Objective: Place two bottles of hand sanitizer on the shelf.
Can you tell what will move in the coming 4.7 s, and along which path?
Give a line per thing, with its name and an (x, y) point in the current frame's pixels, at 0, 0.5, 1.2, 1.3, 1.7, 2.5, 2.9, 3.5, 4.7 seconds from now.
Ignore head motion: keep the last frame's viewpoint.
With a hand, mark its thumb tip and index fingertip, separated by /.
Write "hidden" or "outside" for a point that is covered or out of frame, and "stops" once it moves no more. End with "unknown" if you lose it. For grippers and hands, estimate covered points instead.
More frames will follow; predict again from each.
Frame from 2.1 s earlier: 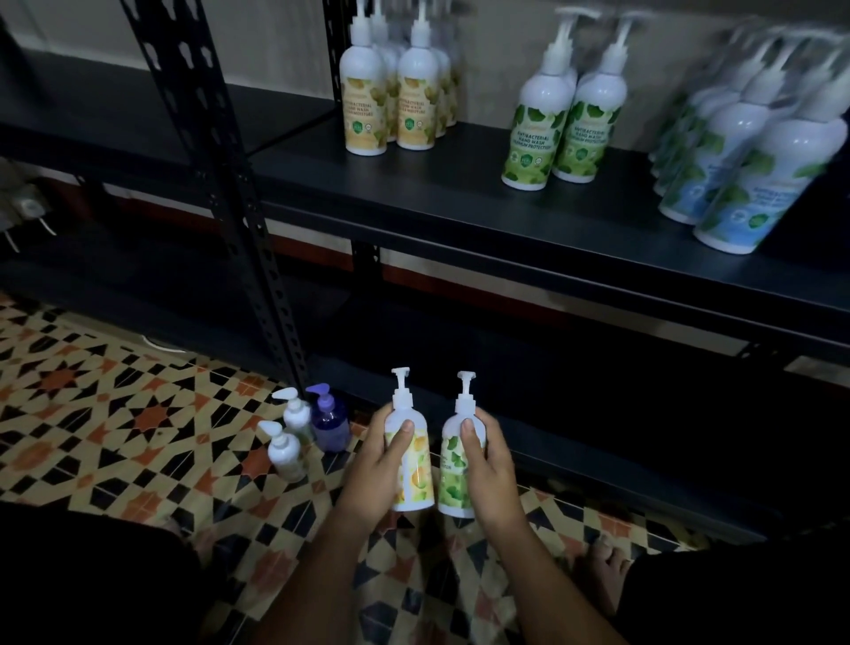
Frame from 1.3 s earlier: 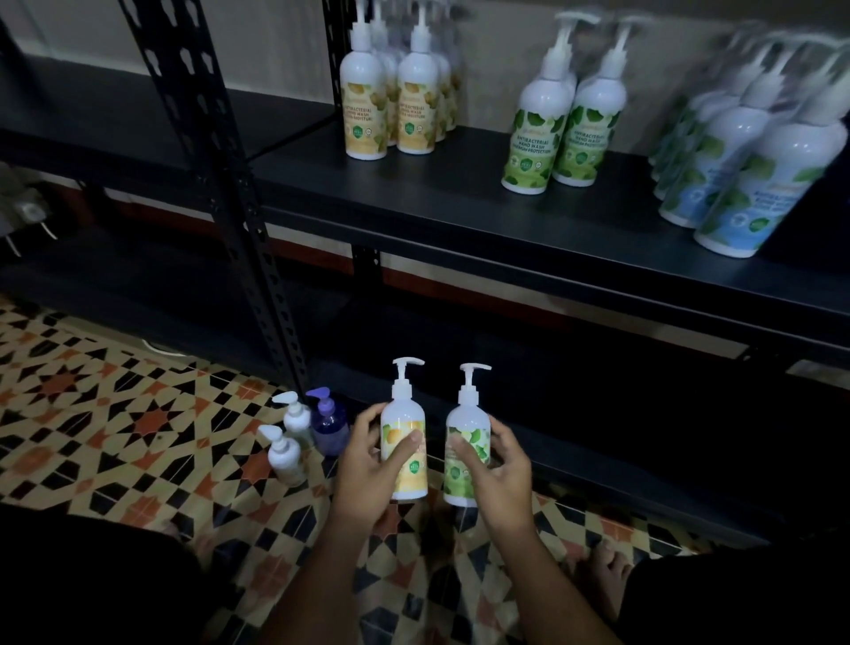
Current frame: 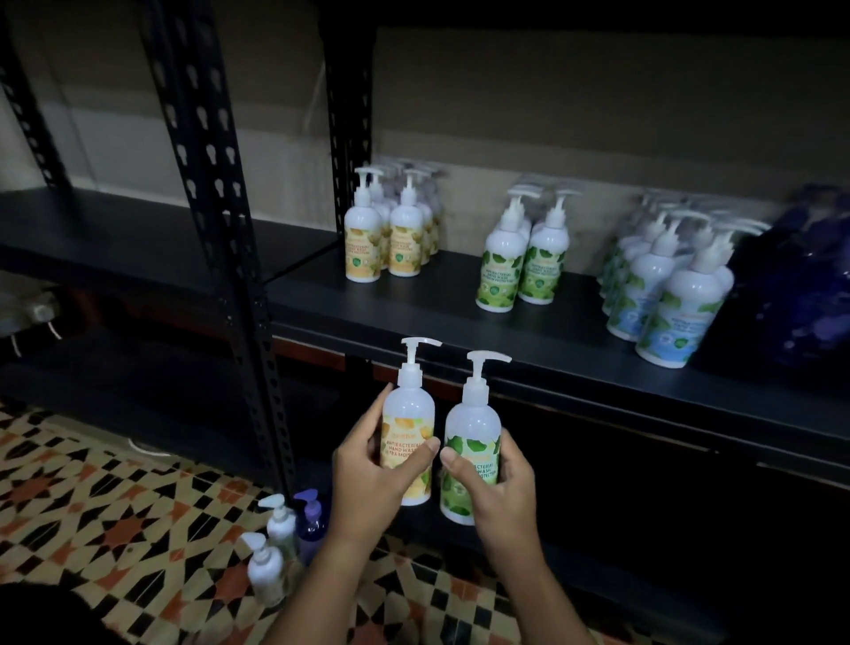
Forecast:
white pump bottle with yellow label: (408, 438) (437, 334) (449, 307) (449, 308) (444, 303) (439, 306) (436, 306) (394, 294) (394, 257)
white pump bottle with green label: (471, 455) (547, 334) (544, 297) (543, 292) (543, 277) stops
left hand: (435, 445)/(395, 389) (470, 336)/(432, 278) (481, 297)/(446, 248) (480, 298)/(447, 248) (472, 290)/(439, 242) (468, 297)/(435, 246) (464, 299)/(434, 247) (415, 292)/(387, 245) (413, 261)/(382, 218)
right hand: (444, 454)/(457, 429) (517, 331)/(536, 308) (508, 309)/(548, 286) (506, 304)/(553, 286) (508, 307)/(547, 283) (505, 315)/(547, 295) (499, 315)/(557, 287) (426, 319)/(426, 311) (429, 318)/(426, 304)

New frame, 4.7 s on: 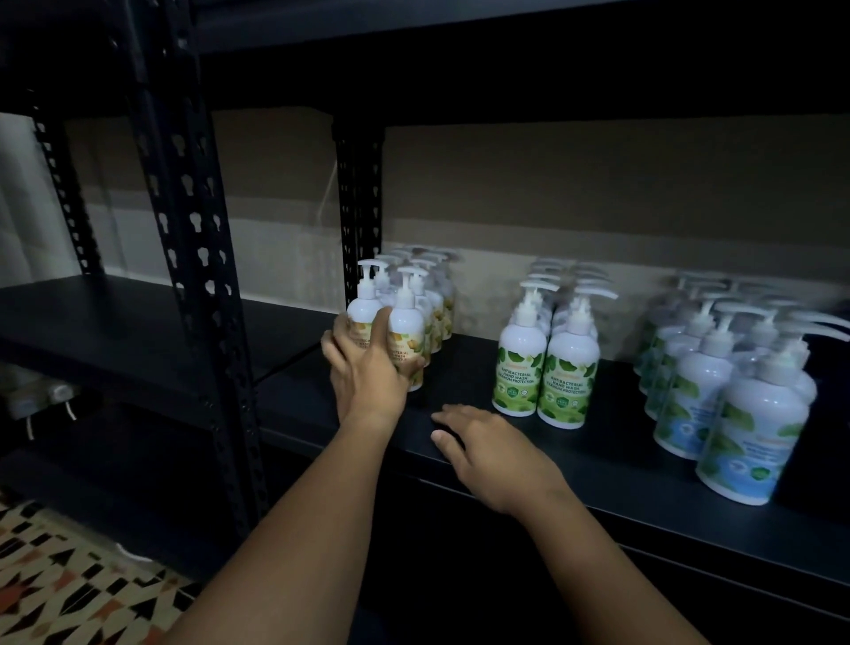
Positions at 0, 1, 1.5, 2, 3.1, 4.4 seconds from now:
white pump bottle with green label: hidden hidden hidden hidden outside (286, 632)
left hand: (419, 356)/(386, 309) (418, 356)/(381, 303) (415, 356)/(379, 305) (380, 401)/(334, 341) outside outside
right hand: (436, 429)/(434, 407) (438, 431)/(436, 408) (437, 430)/(435, 407) (440, 437)/(440, 438) outside/(261, 635) (291, 584)/(288, 564)

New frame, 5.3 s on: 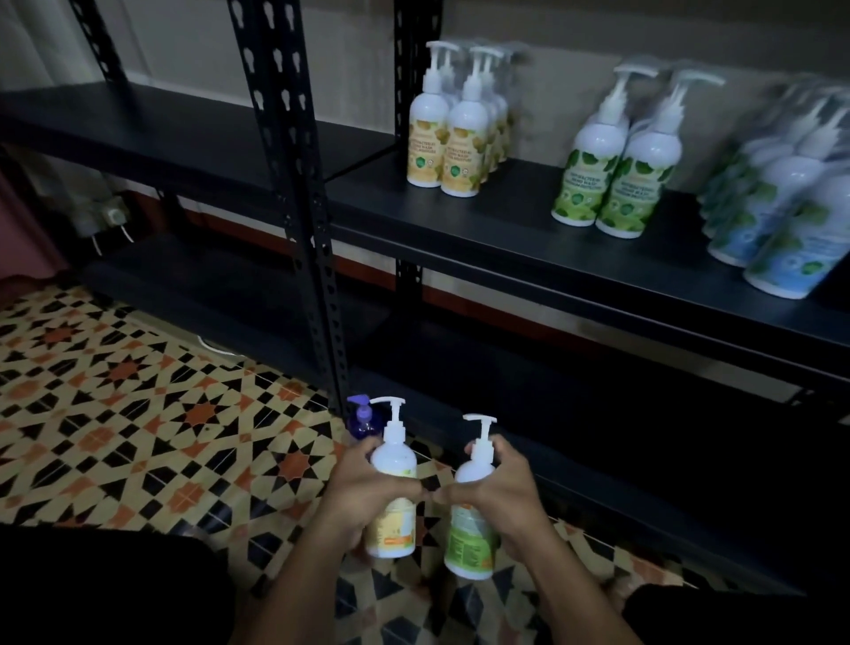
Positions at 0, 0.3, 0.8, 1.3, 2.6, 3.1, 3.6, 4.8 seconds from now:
white pump bottle with yellow label: (393, 492) (407, 482) (397, 467) (406, 479) (394, 391) (435, 238) (449, 205) (412, 188)
white pump bottle with green label: (473, 512) (476, 503) (473, 474) (473, 481) (484, 414) (595, 241) (617, 213) (612, 184)
left hand: (425, 502)/(404, 465) (430, 487)/(413, 447) (404, 457)/(402, 421) (443, 474)/(414, 431) (428, 399)/(392, 339) (469, 242)/(427, 186) (478, 210)/(453, 153) (441, 188)/(411, 135)
right hand: (432, 500)/(463, 461) (452, 480)/(475, 440) (464, 439)/(481, 403) (432, 464)/(476, 416) (446, 406)/(474, 390) (549, 219)/(603, 201) (575, 194)/(633, 171) (575, 213)/(645, 188)

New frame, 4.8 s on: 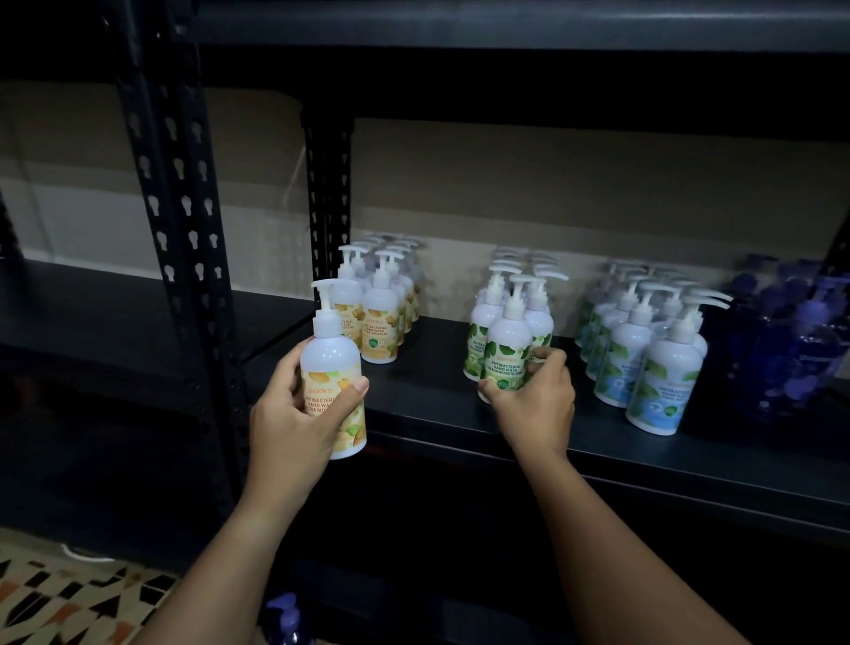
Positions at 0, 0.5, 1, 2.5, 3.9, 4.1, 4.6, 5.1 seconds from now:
white pump bottle with yellow label: (333, 387) (337, 389) (335, 390) (341, 333) (346, 326) stops
left hand: (362, 384)/(330, 340) (366, 387)/(332, 343) (364, 388)/(332, 343) (364, 342)/(343, 318) (369, 350)/(333, 330) (367, 350)/(334, 328) (372, 342)/(333, 323) (306, 275)/(343, 291)
right hand: (483, 380)/(533, 356) (487, 378)/(532, 354) (485, 380)/(532, 355) (372, 401)/(374, 375) (372, 402)/(376, 376) (372, 402)/(376, 377) (371, 403)/(377, 376) (351, 359)/(414, 312)

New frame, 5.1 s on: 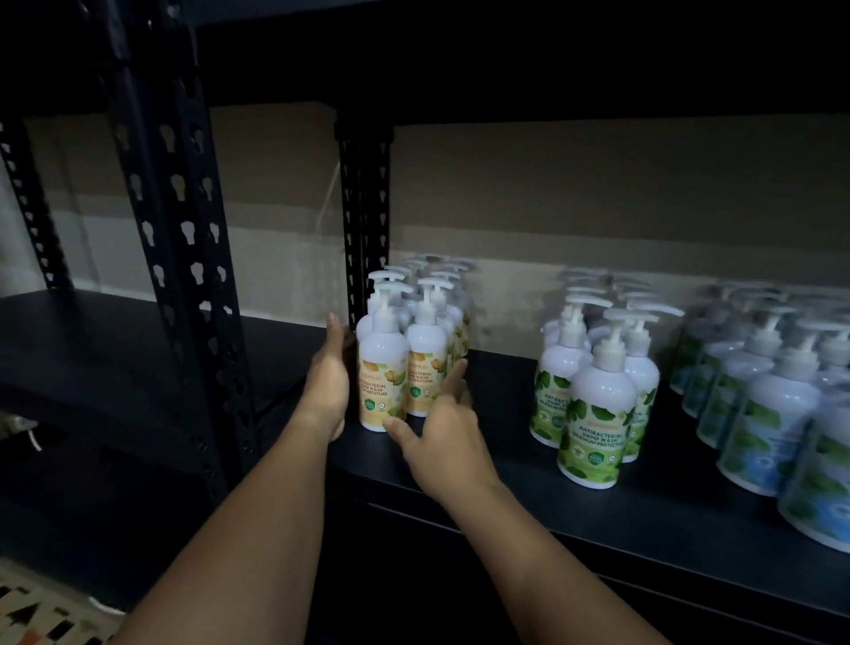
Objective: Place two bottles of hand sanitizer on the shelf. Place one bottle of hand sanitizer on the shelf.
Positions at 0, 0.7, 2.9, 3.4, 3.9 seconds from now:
purple pump bottle: hidden hidden outside outside (270, 624)
left hand: (334, 310)/(379, 327) (354, 317)/(401, 329) outside outside (300, 533)/(263, 486)
right hand: (388, 415)/(466, 353) (375, 411)/(453, 349) outside outside (410, 543)/(421, 484)

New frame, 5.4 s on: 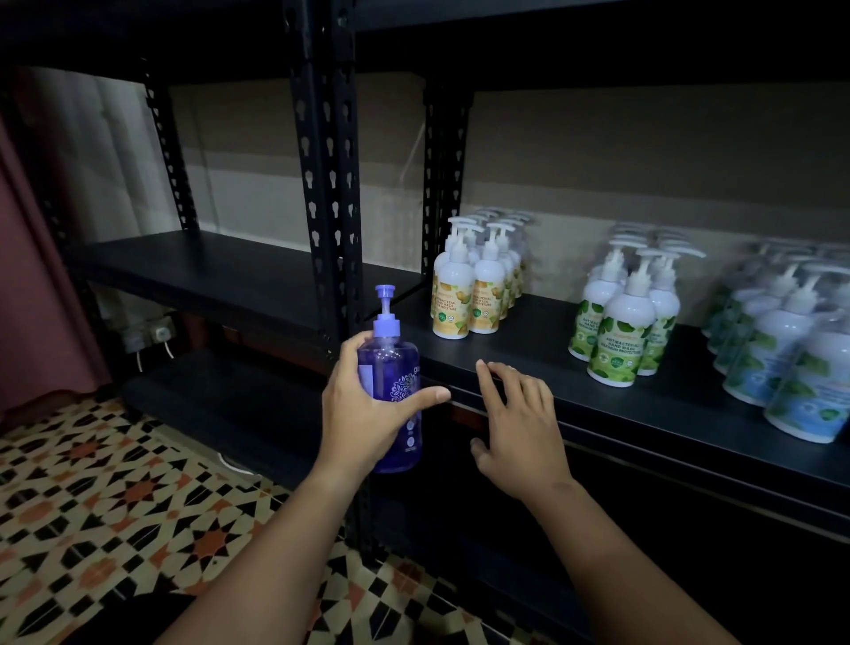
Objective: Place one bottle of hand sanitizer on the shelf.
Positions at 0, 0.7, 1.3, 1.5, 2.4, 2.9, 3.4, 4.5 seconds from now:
purple pump bottle: (390, 398) (391, 389) (387, 399) (387, 395) (652, 394) outside outside outside
left hand: (446, 396)/(383, 336) (405, 368)/(377, 318) (430, 400)/(389, 331) (414, 396)/(381, 319) (721, 385)/(660, 313) outside outside outside
right hand: (475, 443)/(486, 363) (475, 446)/(488, 365) (475, 446)/(487, 366) (475, 449)/(487, 366) (712, 498)/(691, 441) outside outside outside

